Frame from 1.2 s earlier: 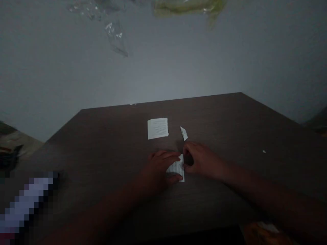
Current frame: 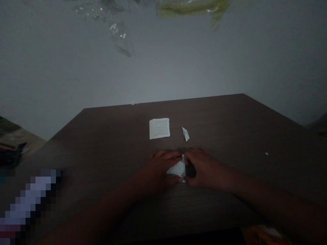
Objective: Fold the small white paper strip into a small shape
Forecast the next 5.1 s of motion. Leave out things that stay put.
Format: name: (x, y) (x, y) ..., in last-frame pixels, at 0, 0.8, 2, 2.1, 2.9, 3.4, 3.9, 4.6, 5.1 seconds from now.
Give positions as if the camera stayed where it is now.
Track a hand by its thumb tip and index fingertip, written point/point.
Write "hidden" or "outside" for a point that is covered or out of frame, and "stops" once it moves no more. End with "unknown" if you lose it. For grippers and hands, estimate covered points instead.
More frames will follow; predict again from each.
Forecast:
left hand: (177, 179)/(183, 160) (178, 182)/(185, 162) (179, 180)/(184, 158) (178, 181)/(182, 158) (177, 179)/(182, 157) (177, 180)/(182, 158) (178, 180)/(182, 158) (178, 181)/(181, 157) (174, 171)/(180, 155)
right hand: (187, 180)/(185, 169) (189, 181)/(185, 169) (186, 153)/(189, 149) (186, 156)/(189, 150) (184, 156)/(187, 149) (183, 181)/(180, 168) (185, 155)/(188, 149) (185, 153)/(188, 149) (182, 158)/(180, 158)

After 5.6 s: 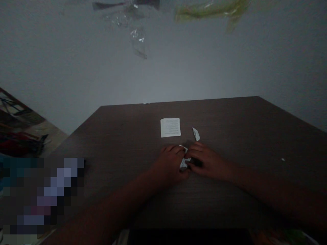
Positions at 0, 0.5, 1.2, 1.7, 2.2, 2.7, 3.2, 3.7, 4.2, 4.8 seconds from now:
small lined white paper: (184, 162) (182, 155) (188, 156) (185, 158) (183, 153) (185, 157) (184, 151) (186, 156) (183, 151) (187, 155)
left hand: (187, 170)/(188, 158) (175, 161)/(184, 154) (179, 160)/(185, 163) (178, 160)/(181, 163) (173, 154)/(178, 154) (177, 159)/(181, 162) (171, 152)/(175, 152) (179, 159)/(183, 162) (169, 152)/(171, 154) (179, 158)/(183, 161)
right hand: (187, 164)/(184, 162) (187, 159)/(184, 156) (191, 157)/(191, 163) (190, 159)/(186, 164) (191, 155)/(190, 159) (190, 158)/(188, 163) (193, 152)/(191, 155) (189, 158)/(187, 162) (192, 153)/(189, 157) (190, 158)/(188, 161)

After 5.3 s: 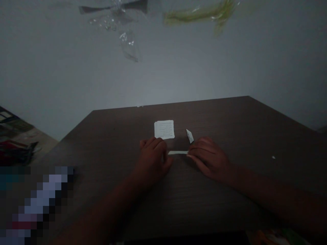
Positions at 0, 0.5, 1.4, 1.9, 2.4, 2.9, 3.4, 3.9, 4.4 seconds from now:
small lined white paper: (178, 152) (182, 157) (178, 153) (181, 156) (179, 149) (181, 156) (183, 155) (185, 154) (185, 156)
left hand: (162, 155)/(165, 158) (174, 160)/(178, 163) (164, 156)/(167, 159) (174, 161)/(178, 165) (166, 158)/(170, 159) (174, 156)/(178, 155) (179, 158)/(182, 163) (177, 155)/(179, 160) (181, 156)/(180, 161)
right hand: (189, 155)/(187, 158) (184, 159)/(183, 164) (187, 156)/(185, 159) (183, 161)/(181, 165) (188, 155)/(184, 158) (187, 157)/(184, 159) (187, 157)/(185, 162) (193, 149)/(192, 153) (190, 154)/(187, 157)

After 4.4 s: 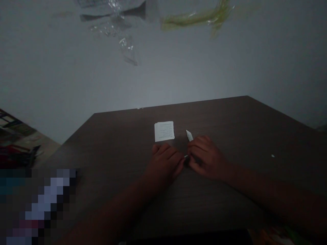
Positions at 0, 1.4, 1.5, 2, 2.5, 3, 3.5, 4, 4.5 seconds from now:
small lined white paper: (185, 157) (179, 153) (181, 153) (181, 157) stops
left hand: (181, 157)/(181, 162) (169, 155)/(174, 158) (170, 157)/(175, 161) (176, 169)/(182, 167) (170, 162)/(177, 161) (173, 167)/(180, 164) (169, 162)/(176, 161) stops
right hand: (190, 155)/(187, 158) (188, 155)/(185, 155) (188, 154)/(187, 156) (189, 157)/(184, 160) (186, 161)/(181, 163) (186, 161)/(179, 162) (187, 162)/(180, 162) (187, 164)/(178, 163) (186, 166)/(177, 165)

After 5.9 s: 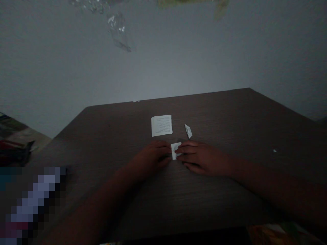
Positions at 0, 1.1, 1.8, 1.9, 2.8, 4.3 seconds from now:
left hand: (168, 158)/(173, 158) (171, 157)/(175, 150) (171, 157)/(175, 150) (171, 157)/(175, 150) (175, 161)/(177, 155) (176, 160)/(180, 152)
right hand: (184, 164)/(175, 163) (184, 162)/(178, 163) (182, 156)/(180, 159) (181, 154)/(179, 156) (183, 159)/(181, 153) (184, 145)/(187, 141)

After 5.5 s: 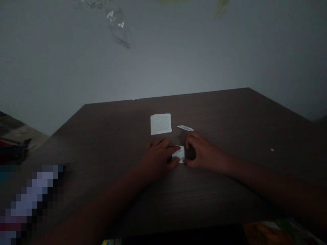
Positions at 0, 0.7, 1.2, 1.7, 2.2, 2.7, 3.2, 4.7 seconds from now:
left hand: (176, 159)/(181, 149) (176, 159)/(181, 150) (176, 159)/(179, 147) (178, 158)/(179, 147) (177, 159)/(179, 147) (179, 162)/(179, 147) (178, 159)/(175, 157) (170, 156)/(173, 158)
right hand: (185, 160)/(188, 151) (184, 147)/(189, 141) (185, 149)/(186, 149) (183, 149)/(183, 149) (182, 153)/(183, 156) (186, 165)/(187, 169) (183, 160)/(178, 155) (182, 154)/(180, 157)

